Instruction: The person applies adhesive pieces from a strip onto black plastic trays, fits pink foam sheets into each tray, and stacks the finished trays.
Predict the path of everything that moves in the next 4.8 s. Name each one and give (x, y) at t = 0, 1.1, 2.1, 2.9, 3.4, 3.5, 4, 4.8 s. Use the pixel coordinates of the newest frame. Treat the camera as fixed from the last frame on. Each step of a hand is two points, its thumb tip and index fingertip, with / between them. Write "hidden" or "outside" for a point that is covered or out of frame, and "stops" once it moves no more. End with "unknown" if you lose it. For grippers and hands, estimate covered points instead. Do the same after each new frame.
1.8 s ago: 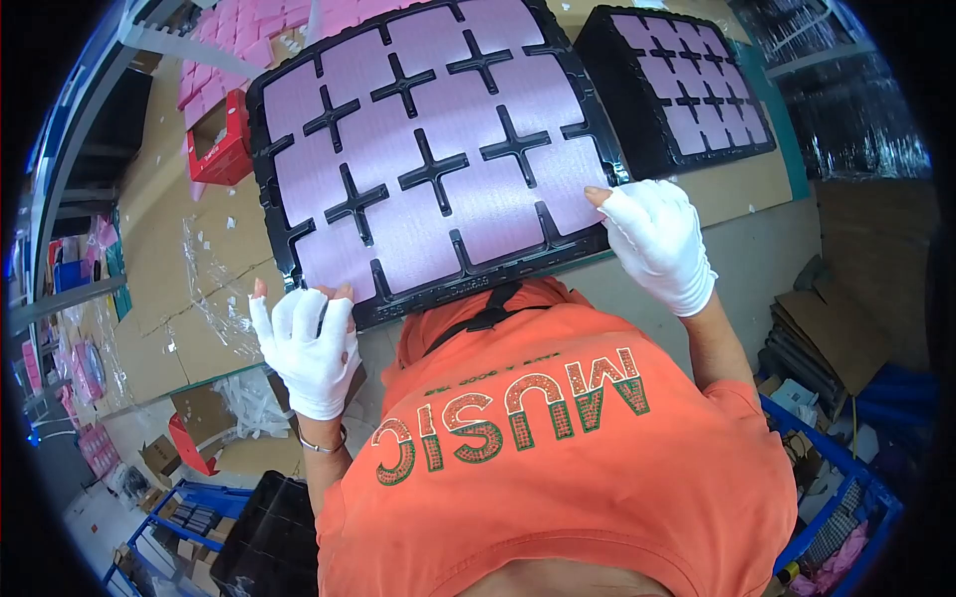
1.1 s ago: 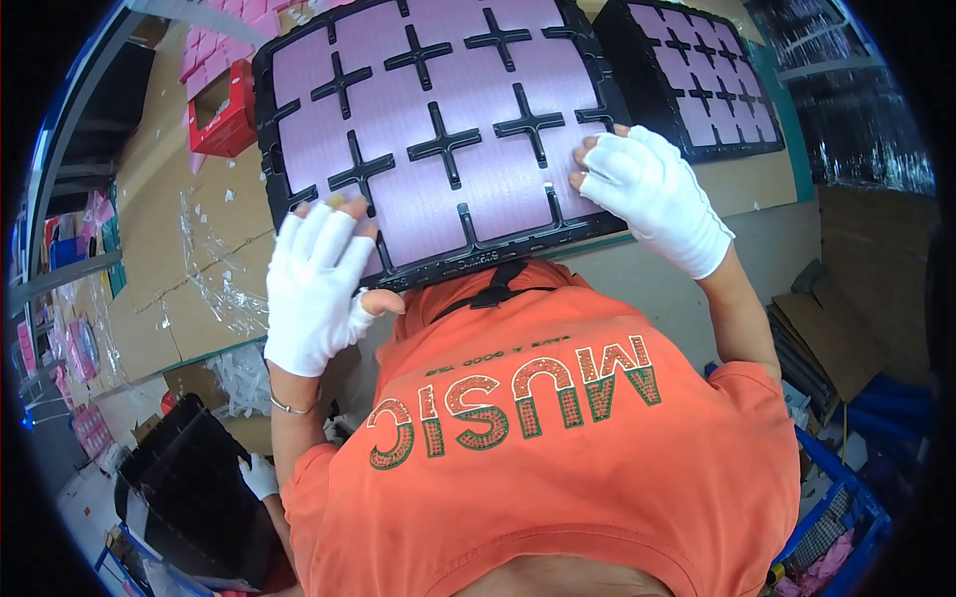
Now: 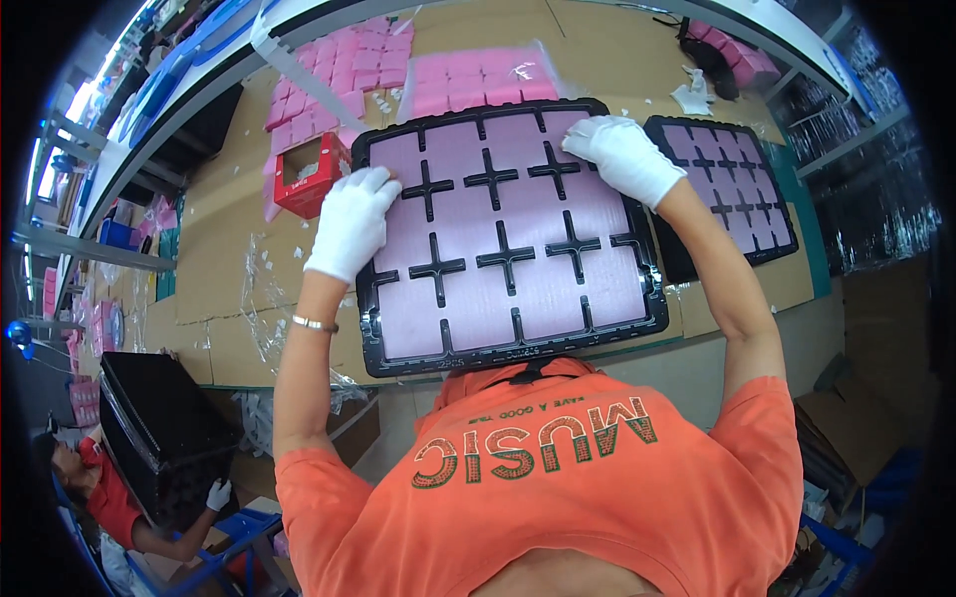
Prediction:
black tray lined with pink foam: (500, 227) (500, 227) (502, 222) (725, 200) (713, 202) (711, 198) (723, 189) (713, 190)
long white adhesive strip: (306, 78) (306, 78) (306, 78) (306, 78) (306, 78) (306, 78) (302, 71) (329, 86)
left hand: (379, 200)/(393, 183) (385, 175)/(404, 159) (341, 239)/(342, 239) (659, 180)/(664, 181) (643, 207)/(637, 206) (650, 206)/(643, 205) (419, 84)/(406, 68) (325, 173)/(325, 158)
right hand: (594, 147)/(572, 140) (590, 129)/(576, 121) (640, 204)/(632, 199) (783, 197)/(776, 196) (773, 188)/(768, 186) (771, 188)/(767, 187) (775, 189)/(774, 175) (351, 138)/(357, 133)

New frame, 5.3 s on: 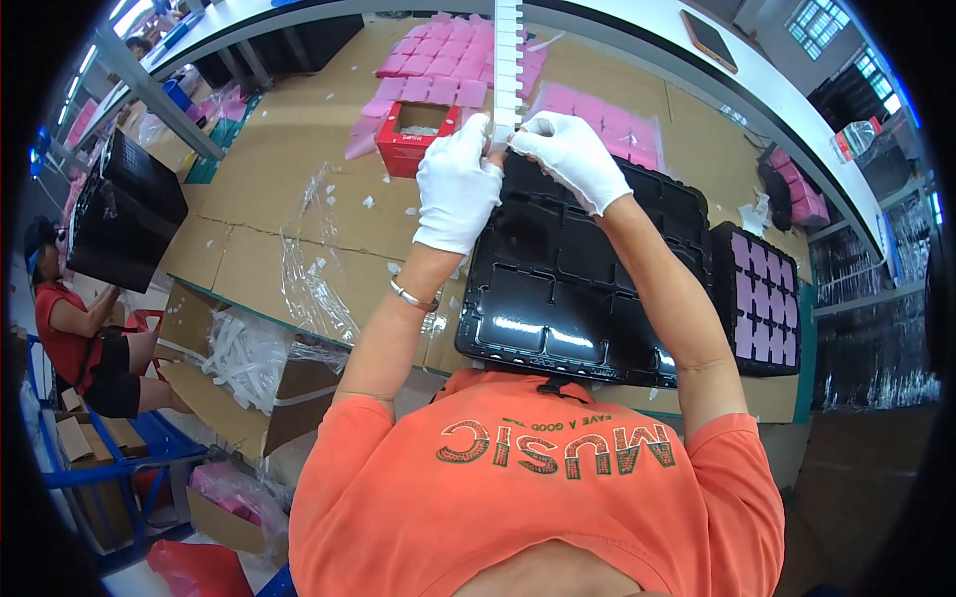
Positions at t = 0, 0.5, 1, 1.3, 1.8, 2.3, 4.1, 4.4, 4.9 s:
long white adhesive strip: (506, 75) (490, 97) (495, 84) (502, 70) (470, 114) (487, 88) (485, 53) (487, 51) (442, 52)
small white adhesive piece: (512, 139) (535, 167) stops
small white adhesive piece: hidden hidden hidden (499, 116) (514, 274) (513, 310) stops
small white adhesive piece: hidden hidden hidden hidden hidden hidden hidden (494, 92) (688, 292)
left hand: (504, 153)/(491, 129) (487, 155)/(482, 143) (486, 139)/(494, 135) (490, 134)/(491, 129) (474, 133)/(469, 123) (478, 123)/(490, 126) (477, 111)/(486, 109) (476, 114)/(480, 108) (441, 91)/(449, 97)
right hand: (514, 139)/(519, 147) (532, 165)/(541, 167) (522, 118)/(524, 129) (494, 107)/(505, 119) (522, 263)/(522, 266) (539, 192)/(541, 182) (521, 88)/(522, 99) (491, 81)/(496, 93) (693, 288)/(692, 291)

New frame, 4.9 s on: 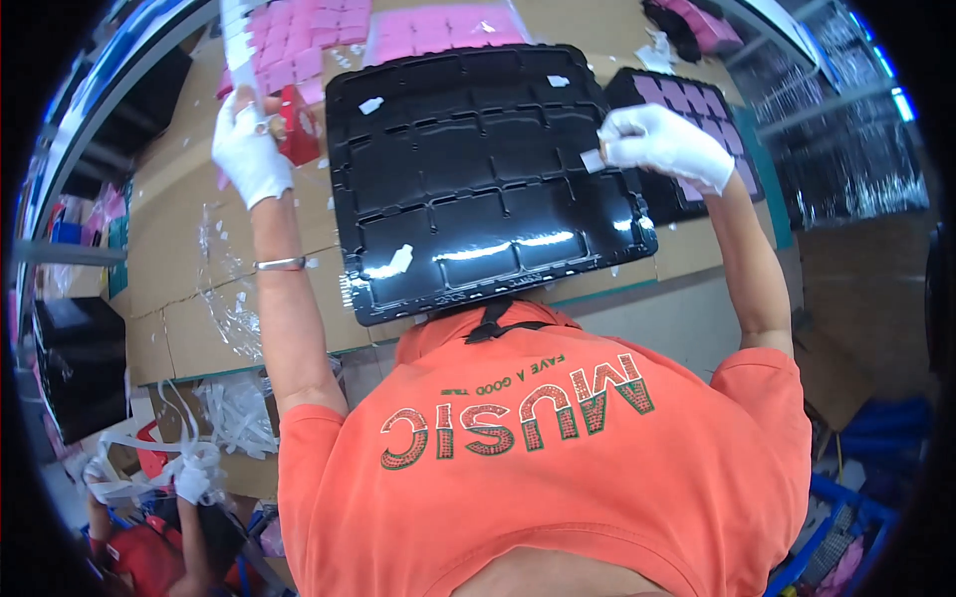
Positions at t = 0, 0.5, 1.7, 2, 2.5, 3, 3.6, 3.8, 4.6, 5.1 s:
long white adhesive strip: (239, 52) (250, 81) (271, 44) stops
small white adhesive piece: (593, 160) (599, 214) (606, 213) (606, 213) (606, 213) (606, 213) (605, 213) (603, 215) (593, 223) (587, 228)
left hand: (247, 89)/(261, 89) (251, 122)/(242, 117) (394, 272)/(393, 252) (395, 269)/(393, 253) (389, 274)/(396, 268) (389, 276)/(387, 269) (591, 215)/(594, 203) (598, 220)/(600, 213) (547, 102)/(543, 104) (586, 216)/(596, 201)
right hand: (599, 154)/(601, 157) (638, 232)/(609, 209) (649, 224)/(632, 209) (650, 223)/(634, 210) (646, 227)/(631, 213) (650, 207)/(629, 198) (637, 212)/(612, 215) (641, 222)/(612, 224) (677, 216)/(650, 209) (666, 225)/(641, 212)

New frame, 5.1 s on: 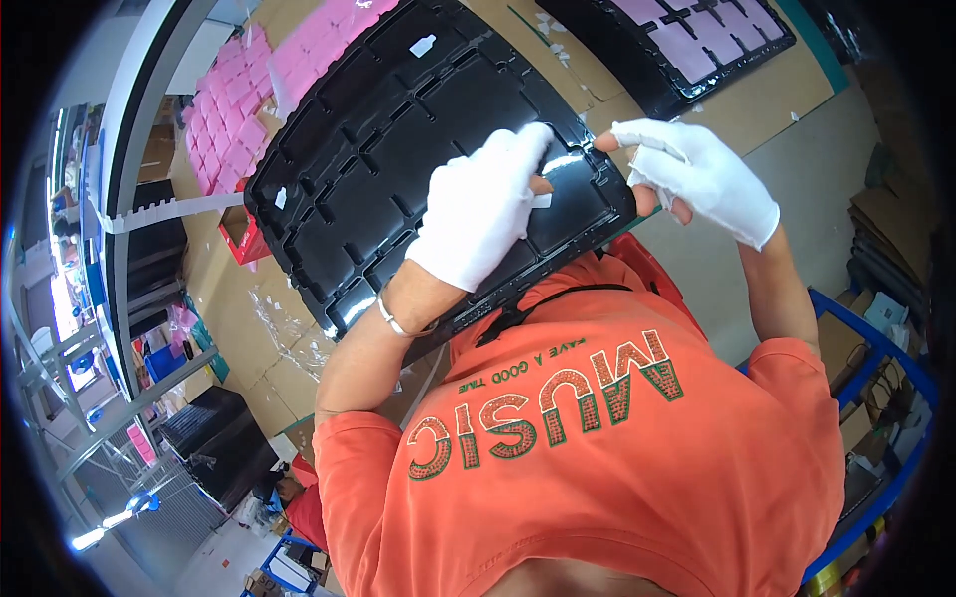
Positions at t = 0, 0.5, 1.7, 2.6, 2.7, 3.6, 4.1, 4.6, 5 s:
left hand: (536, 183)/(541, 158) (392, 54)/(393, 41) (419, 48)/(425, 36) (413, 48)/(426, 31) (414, 51)/(428, 37) (407, 59)/(419, 43) stops
right hand: (640, 159)/(602, 149) (588, 222)/(541, 200) (586, 233)/(565, 222) (591, 219)/(563, 209) (593, 216)/(563, 205) (599, 214)/(559, 201) (599, 207)/(564, 201) (600, 204)/(566, 198) (592, 178)/(564, 169)

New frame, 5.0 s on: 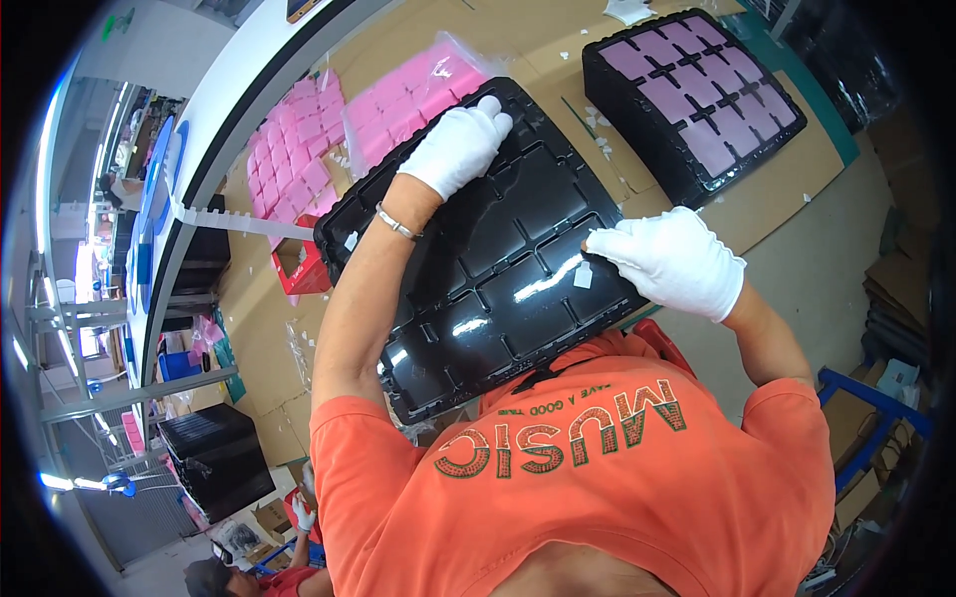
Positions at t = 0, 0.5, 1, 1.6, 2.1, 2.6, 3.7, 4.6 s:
small white adhesive piece: (494, 133) (493, 132) (493, 132) (510, 125) (514, 122) (453, 139) hidden hidden
left hand: (481, 141)/(490, 130) (469, 140)/(471, 128) (461, 178)/(458, 165) (386, 320)/(380, 312) (393, 334)/(388, 327) (345, 300)/(345, 290) (366, 224)/(364, 218) (309, 297)/(312, 282)
right hand: (623, 257)/(601, 250) (625, 258)/(603, 247) (510, 117)/(520, 109) (502, 113)/(533, 115) (517, 118)/(525, 106) (458, 104)/(459, 106) (424, 240)/(429, 235) (573, 208)/(565, 202)

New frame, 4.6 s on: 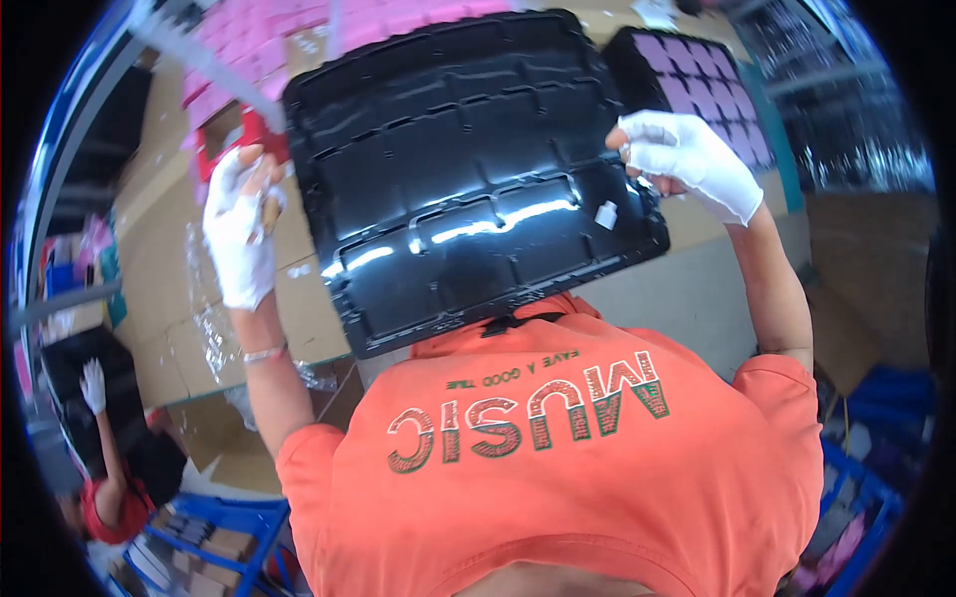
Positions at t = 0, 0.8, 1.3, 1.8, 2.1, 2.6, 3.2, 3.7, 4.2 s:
clear bag of pink foam sheets: (418, 18) (418, 18) (418, 18) (418, 18) (418, 18) (418, 18) (436, 1) (435, 19) (433, 17)
left hand: (262, 160)/(268, 144) (592, 222)/(588, 209) (560, 257)/(579, 248) (177, 135)/(183, 135) (194, 86)/(198, 90) (241, 106)/(229, 99) (343, 34)/(358, 24) (388, 95)/(404, 81) (363, 79)/(365, 65)
right hand: (628, 153)/(612, 146) (660, 221)/(642, 225) (659, 225)/(643, 220) (283, 120)/(279, 109) (202, 84)/(207, 76) (414, 68)/(414, 48) outside (529, 58)/(525, 45) (522, 15)/(527, 9)

